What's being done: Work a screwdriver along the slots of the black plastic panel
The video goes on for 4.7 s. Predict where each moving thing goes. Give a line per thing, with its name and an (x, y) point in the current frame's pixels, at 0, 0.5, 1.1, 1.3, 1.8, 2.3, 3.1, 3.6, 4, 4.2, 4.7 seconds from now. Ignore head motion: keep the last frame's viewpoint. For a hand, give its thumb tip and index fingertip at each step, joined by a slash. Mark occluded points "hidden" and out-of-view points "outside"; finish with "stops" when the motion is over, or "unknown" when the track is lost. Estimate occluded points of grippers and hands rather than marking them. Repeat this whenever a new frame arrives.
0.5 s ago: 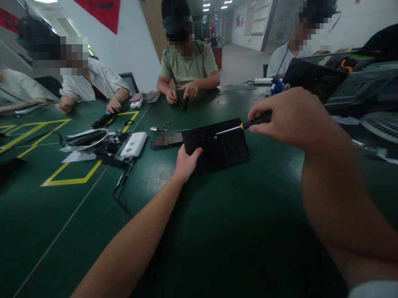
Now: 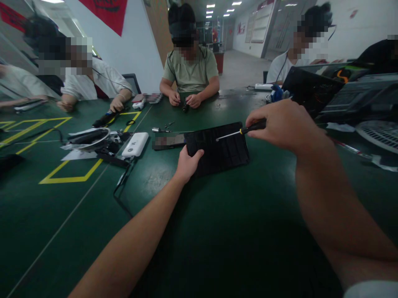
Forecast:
right hand: (251, 131)/(245, 128) (251, 132)/(246, 130) (248, 134)/(246, 134) (248, 136)/(245, 135) (250, 139)/(244, 135) (250, 137)/(246, 134) (249, 136)/(248, 134) (248, 132)/(248, 131) (247, 133)/(248, 133) (246, 134)/(248, 134) (245, 136)/(247, 136)

